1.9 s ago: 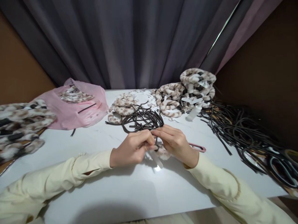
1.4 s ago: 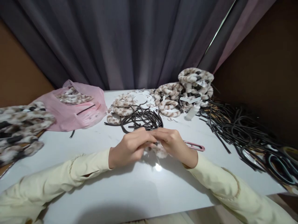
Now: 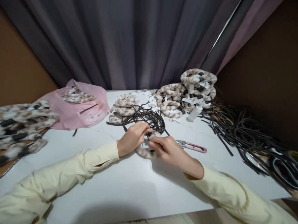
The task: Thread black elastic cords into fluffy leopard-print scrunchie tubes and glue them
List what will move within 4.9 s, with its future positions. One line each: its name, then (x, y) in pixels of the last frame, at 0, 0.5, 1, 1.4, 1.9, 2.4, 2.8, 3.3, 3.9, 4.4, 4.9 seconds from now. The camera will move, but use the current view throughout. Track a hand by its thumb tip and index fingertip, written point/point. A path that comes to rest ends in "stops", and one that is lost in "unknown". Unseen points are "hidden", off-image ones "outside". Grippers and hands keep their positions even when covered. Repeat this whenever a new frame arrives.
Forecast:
fluffy leopard-print scrunchie: (147, 148) (150, 159) (150, 155) (151, 154) (151, 142) (151, 138) (149, 135) (145, 136) (148, 143) (150, 153) (147, 145)
left hand: (149, 129)/(149, 134) (154, 135)/(152, 141) (151, 131)/(151, 136) (149, 145)/(155, 144) (148, 133)/(153, 137) (150, 128)/(149, 134) (149, 126)/(147, 131) (147, 122)/(143, 128) (147, 129)/(147, 135) (152, 131)/(147, 137) (150, 125)/(145, 132)
right hand: (152, 143)/(156, 152) (161, 133)/(154, 136) (157, 128)/(154, 128) (149, 143)/(150, 143) (155, 135)/(153, 137) (156, 134)/(154, 136) (154, 133)/(151, 127) (149, 136)/(146, 135) (153, 142)/(155, 150) (160, 132)/(157, 136) (159, 134)/(153, 130)

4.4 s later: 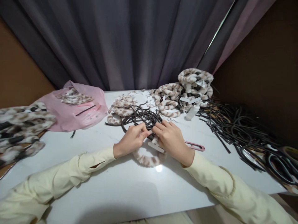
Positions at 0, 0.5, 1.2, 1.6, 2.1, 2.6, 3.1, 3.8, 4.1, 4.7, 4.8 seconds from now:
fluffy leopard-print scrunchie: (149, 152) (146, 145) (144, 135) (146, 138) (146, 143) (145, 150) (147, 152) (148, 155) (154, 158) (142, 139) (140, 142)
left hand: (150, 131)/(145, 136) (148, 125)/(143, 131) (145, 129)/(145, 125) (148, 125)/(144, 130) (147, 127)/(148, 131) (149, 127)/(149, 131) (151, 127)/(150, 132) (150, 146)/(150, 148) (149, 160)/(148, 164) (150, 137)/(148, 148) (151, 139)/(148, 146)
right hand: (158, 132)/(156, 135) (157, 133)/(152, 130) (148, 135)/(143, 122) (149, 131)/(147, 135) (147, 134)/(144, 146) (158, 140)/(151, 137) (156, 132)/(154, 137) (150, 136)/(154, 146) (150, 147)/(149, 154) (150, 142)/(147, 139) (151, 142)/(146, 137)

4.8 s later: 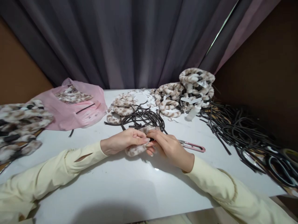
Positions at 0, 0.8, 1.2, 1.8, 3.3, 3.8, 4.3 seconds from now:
fluffy leopard-print scrunchie: (141, 142) (136, 149) (136, 144) (135, 140) (136, 136) (133, 136) (133, 136)
small white glue bottle: (193, 113) (193, 113) (193, 113) (193, 113) (194, 114) (159, 135) (155, 138)
left hand: (152, 140)/(149, 147) (154, 147)/(152, 150) (150, 139)/(151, 143) (150, 132)/(146, 138) (149, 131)/(145, 137) (150, 135)/(146, 140) (151, 136)/(147, 141)
right hand: (152, 142)/(146, 137) (148, 152)/(143, 145) (152, 142)/(149, 133) (146, 141)/(151, 142) (185, 116)/(187, 116) (149, 140)/(153, 141) (151, 144)/(152, 143)

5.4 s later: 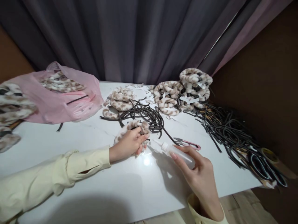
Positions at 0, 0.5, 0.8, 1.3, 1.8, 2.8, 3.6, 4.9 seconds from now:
small white glue bottle: (178, 156) (173, 156) (174, 156) (175, 156) (176, 156) (175, 156) (221, 137) (197, 117)
right hand: (172, 153)/(173, 152) (167, 151)/(167, 151) (167, 151)/(167, 151) (167, 151)/(167, 151) (169, 150)/(169, 151) (167, 151)/(167, 151) (218, 140)/(214, 135) (191, 144)/(185, 144)

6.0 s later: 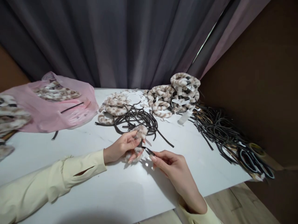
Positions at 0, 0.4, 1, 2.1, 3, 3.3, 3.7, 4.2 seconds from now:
pink-handled thread snips: (155, 155) (155, 156) (153, 155) (147, 149) stops
right hand: (151, 156)/(150, 158) (151, 156)/(150, 158) (151, 157)/(149, 158) (149, 154)/(148, 153) (147, 146)/(150, 157) stops

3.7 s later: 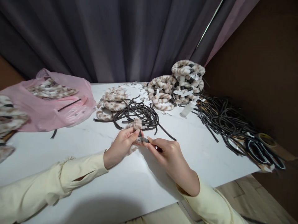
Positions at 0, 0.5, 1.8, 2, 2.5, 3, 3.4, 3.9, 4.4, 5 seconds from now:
pink-handled thread snips: (148, 142) (148, 142) (151, 140) (150, 141) (150, 138) (151, 138) (147, 141) (151, 139) (150, 139) (144, 137)
right hand: (148, 142)/(151, 154) (149, 142)/(150, 151) (151, 142)/(153, 149) (150, 142)/(149, 144) (149, 141)/(149, 144) (150, 140)/(151, 144) (149, 143)/(148, 145) (151, 142)/(152, 147) (150, 141)/(150, 145) (145, 141)/(143, 140)

